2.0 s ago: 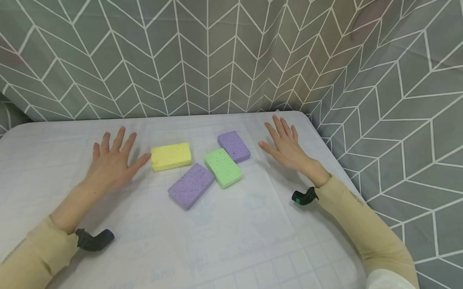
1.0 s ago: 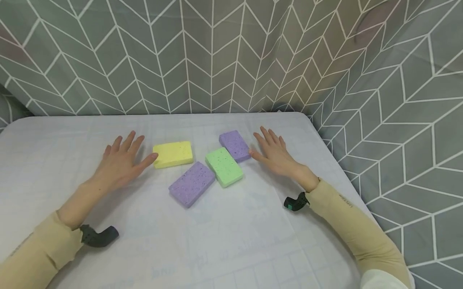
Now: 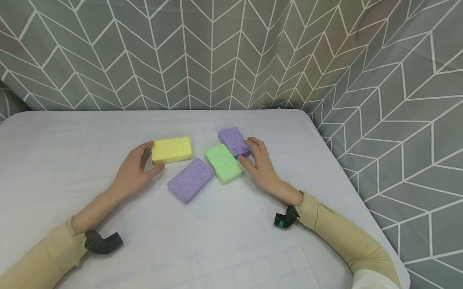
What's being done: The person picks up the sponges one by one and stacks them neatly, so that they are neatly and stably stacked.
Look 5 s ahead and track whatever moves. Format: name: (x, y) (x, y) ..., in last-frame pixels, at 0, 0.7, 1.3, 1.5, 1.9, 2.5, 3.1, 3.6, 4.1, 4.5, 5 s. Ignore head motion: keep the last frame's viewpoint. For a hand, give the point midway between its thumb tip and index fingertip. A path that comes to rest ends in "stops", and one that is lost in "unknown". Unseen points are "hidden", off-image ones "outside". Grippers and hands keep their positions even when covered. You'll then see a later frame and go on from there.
purple sponge: (191, 180) (191, 180) (191, 180) (191, 180) (191, 180) (193, 180) (189, 175) (189, 174) (197, 177) (201, 181) (204, 182)
left hand: (153, 153) (151, 152) (152, 152) (156, 156) (174, 171) (189, 186) (181, 180) (180, 178) (185, 182) (189, 185) (191, 187)
right hand: (241, 149) (239, 153) (237, 156) (235, 158) (233, 162) (231, 165) (229, 168) (226, 171) (223, 174) (221, 177) (221, 179)

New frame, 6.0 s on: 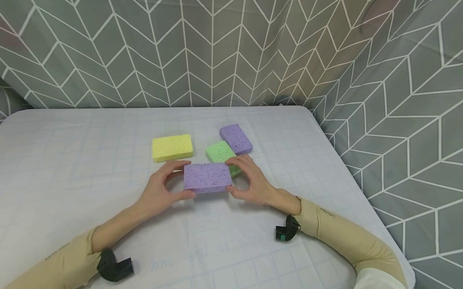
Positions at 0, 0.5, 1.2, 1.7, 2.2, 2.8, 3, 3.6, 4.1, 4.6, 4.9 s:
purple sponge: (208, 177) (210, 181) (211, 195) (212, 199) (212, 196) (211, 192) (211, 190) (210, 186) stops
left hand: (190, 180) (192, 185) (194, 202) (195, 207) (196, 204) (196, 200) (196, 197) (195, 191) stops
right hand: (224, 177) (226, 180) (225, 194) (224, 200) (225, 197) (224, 192) (224, 189) (223, 185) (222, 184) (222, 180) (222, 178)

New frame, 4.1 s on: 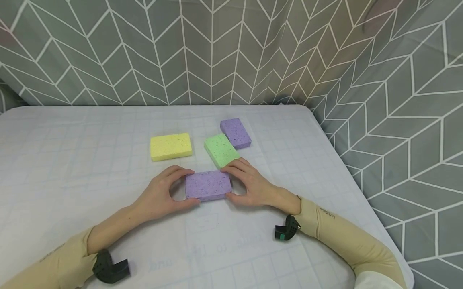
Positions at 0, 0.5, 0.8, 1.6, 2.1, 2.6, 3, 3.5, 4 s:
right hand: (221, 185) (221, 180) (222, 178) (234, 166) (238, 163) (239, 156) (237, 157) stops

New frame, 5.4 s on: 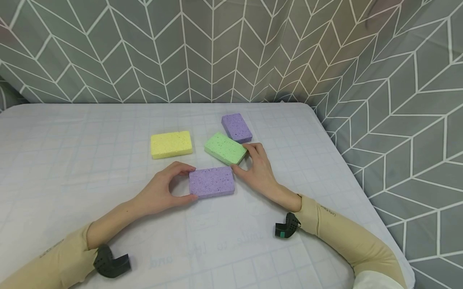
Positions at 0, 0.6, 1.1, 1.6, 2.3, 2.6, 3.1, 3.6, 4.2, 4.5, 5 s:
green sponge: (226, 149) (225, 149) (224, 149) (223, 150) (222, 151) (221, 152) (219, 156) (218, 160) (217, 164) (216, 166) (215, 170)
right hand: (236, 156) (235, 156) (235, 155) (235, 155) (235, 156) (234, 157) (233, 159) (233, 161) (232, 164) (231, 166) (229, 169)

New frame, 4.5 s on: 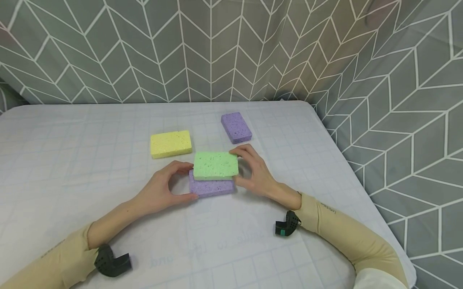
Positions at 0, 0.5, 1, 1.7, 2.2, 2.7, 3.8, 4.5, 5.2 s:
green sponge: (216, 165) (214, 169) (213, 172) (212, 175) stops
right hand: (230, 165) (229, 168) (228, 170) (226, 173) (225, 173) (222, 174) (221, 177) unknown

